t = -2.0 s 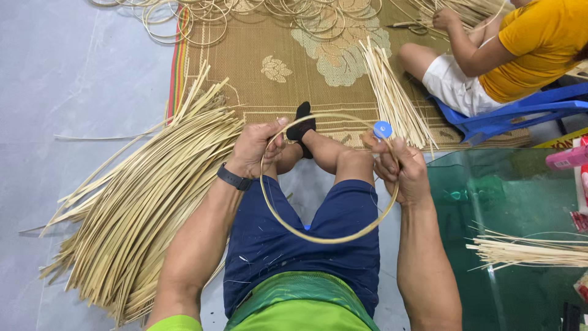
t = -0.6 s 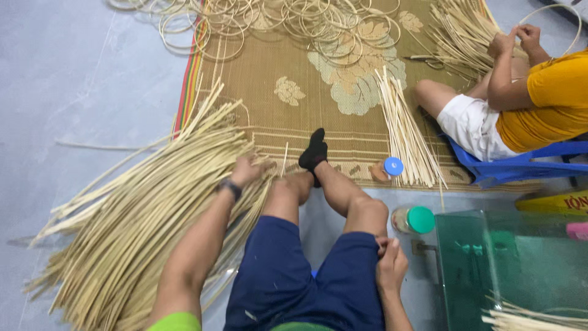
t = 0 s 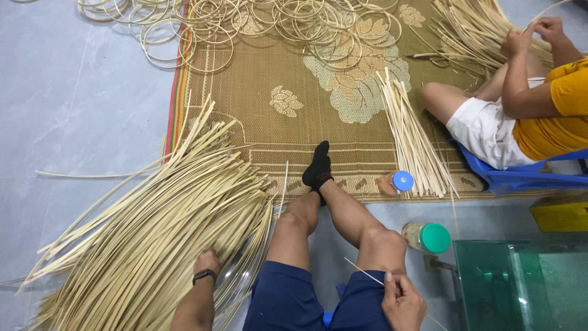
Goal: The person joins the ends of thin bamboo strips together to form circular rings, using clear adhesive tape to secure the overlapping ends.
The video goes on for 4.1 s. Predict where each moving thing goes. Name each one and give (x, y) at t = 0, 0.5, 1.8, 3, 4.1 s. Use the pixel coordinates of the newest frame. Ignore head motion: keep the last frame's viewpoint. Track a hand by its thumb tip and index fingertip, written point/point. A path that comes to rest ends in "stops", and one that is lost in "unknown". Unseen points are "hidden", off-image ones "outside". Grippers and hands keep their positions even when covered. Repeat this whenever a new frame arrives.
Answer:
flat bamboo strip for a ring: hidden (220, 241) outside outside outside
thin binding strip: (390, 287) (399, 285) outside outside hidden
left hand: (217, 251)/(210, 243) (222, 238)/(229, 231) (303, 308)/(293, 319) outside outside
right hand: (388, 274)/(392, 282) (388, 284)/(391, 266) outside outside outside

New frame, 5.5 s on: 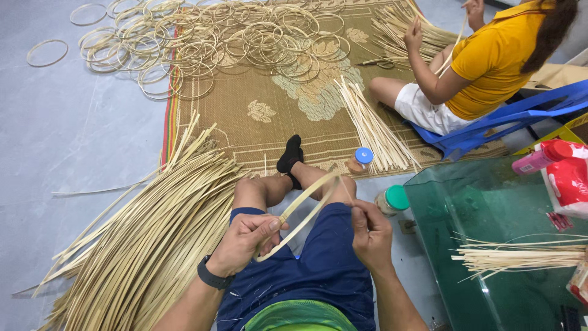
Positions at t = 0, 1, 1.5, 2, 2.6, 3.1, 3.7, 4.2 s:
flat bamboo strip for a ring: (297, 213) (307, 210) (306, 210) (306, 212) (307, 211) (306, 166) (307, 161) (313, 169)
thin binding strip: (349, 195) (311, 223) (311, 224) (309, 231) (309, 229) (316, 201) (313, 196) (310, 199)
left hand: (276, 222)/(287, 230) (289, 233)/(300, 234) (290, 233)/(299, 236) (292, 237)/(301, 239) (291, 236)/(300, 238) (290, 204)/(301, 204) (294, 198)/(305, 194) (297, 197)/(304, 197)
right hand: (353, 209)/(346, 205) (317, 228)/(316, 228) (317, 229)/(316, 230) (311, 234)/(311, 235) (311, 232)/(310, 232) (327, 206)/(326, 205) (318, 201)/(319, 197) (314, 202)/(315, 200)

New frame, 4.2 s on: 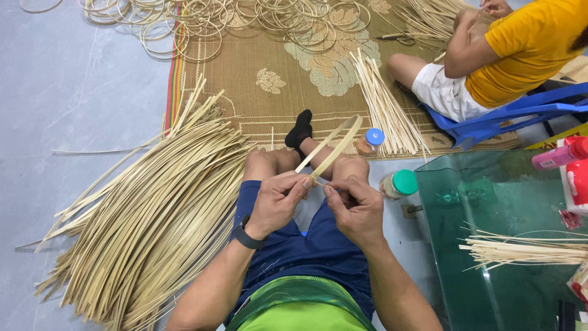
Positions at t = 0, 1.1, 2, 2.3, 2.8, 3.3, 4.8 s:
flat bamboo strip for a ring: (328, 154) (309, 184) (290, 180) (304, 166) (295, 186) (293, 182) (300, 187)
thin binding strip: (322, 185) (318, 165) (289, 200) (300, 209) (301, 214) (282, 249) (305, 185)
left hand: (309, 182)/(316, 182) (319, 210)/(319, 209) (295, 211)/(303, 204) (287, 196)/(294, 199) (294, 222)/(302, 218) (294, 213)/(298, 214) (279, 205)/(279, 197)
right hand: (327, 188)/(328, 187) (323, 197)/(323, 195) (306, 215)/(306, 204) (316, 227)/(313, 234) (305, 205)/(306, 210) (301, 225)/(299, 211) (299, 200)/(294, 200)

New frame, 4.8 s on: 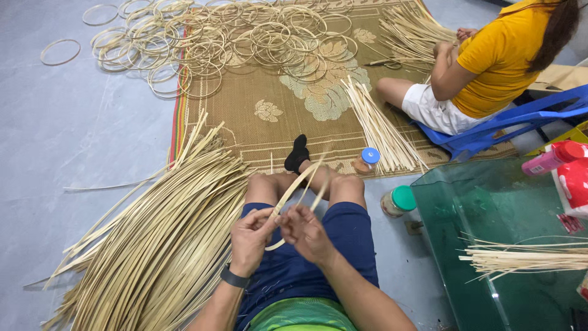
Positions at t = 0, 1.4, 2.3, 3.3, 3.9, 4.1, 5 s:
flat bamboo strip for a ring: (296, 200) (274, 266) (320, 221) (211, 155) (315, 240) (321, 249) (320, 250)
thin binding strip: (300, 198) (264, 215) (296, 205) hidden hidden hidden hidden
thin binding strip: hidden hidden hidden hidden (304, 212) (301, 200) (321, 193)
left hand: (276, 218)/(276, 211) (278, 221)/(278, 233) (289, 205)/(289, 201) (253, 203)/(259, 197) (291, 210)/(295, 211) (289, 192)/(297, 207) (288, 182)/(292, 216)
right hand: (295, 212)/(290, 212) (287, 225)/(292, 222) (305, 214)/(300, 228) (383, 245)/(381, 245) (296, 226)/(299, 202) (297, 217)/(312, 197) (295, 212)/(313, 204)

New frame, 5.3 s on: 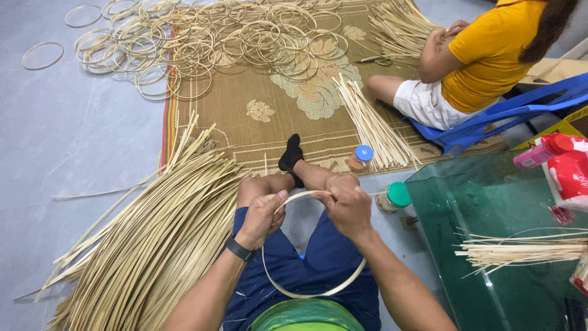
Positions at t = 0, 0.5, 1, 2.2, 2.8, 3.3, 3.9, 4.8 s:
flat bamboo strip for a ring: (315, 244) (299, 168) (301, 175) hidden hidden hidden hidden hidden
flat bamboo strip for a ring: hidden hidden hidden hidden (209, 223) (259, 186) (355, 207) (291, 206)
thin binding strip: hidden hidden hidden (374, 187) (339, 218) hidden hidden hidden
left hand: (281, 190)/(275, 211) (231, 152)/(241, 170) (248, 141)/(251, 156) (217, 227)/(203, 221) (203, 225)/(203, 216) (260, 189)/(266, 185) (194, 227)/(191, 234) (259, 167)/(252, 176)
right hand: (314, 193)/(335, 200) (371, 166)/(348, 168) (360, 146)/(344, 154) (381, 191)/(384, 196) (339, 218)/(346, 219) (361, 192)/(355, 205) (502, 200)/(536, 197) (339, 179)/(323, 166)

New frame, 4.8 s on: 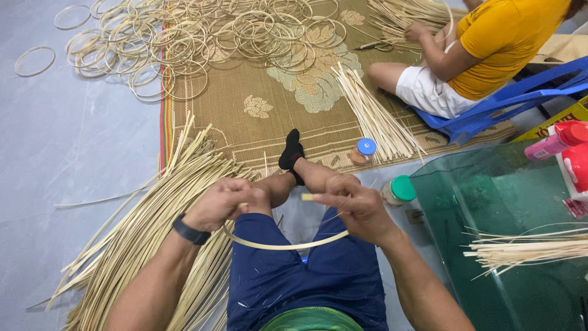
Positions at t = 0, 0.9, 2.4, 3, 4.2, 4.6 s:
flat bamboo strip for a ring: (289, 234) (286, 236) (323, 164) (330, 175) (312, 160) (319, 167)
thin binding strip: hidden hidden (312, 153) (314, 166) (311, 200) (310, 201)
left hand: (253, 190)/(246, 200) (294, 222)/(289, 231) (304, 197)/(307, 200) (305, 201)/(313, 203) (300, 200)/(307, 195) (299, 201)/(306, 200)
right hand: (340, 204)/(322, 193) (312, 225)/(301, 221) (328, 176)/(327, 187) (330, 184)/(330, 191) (316, 203)/(316, 199) (318, 204)/(317, 200)

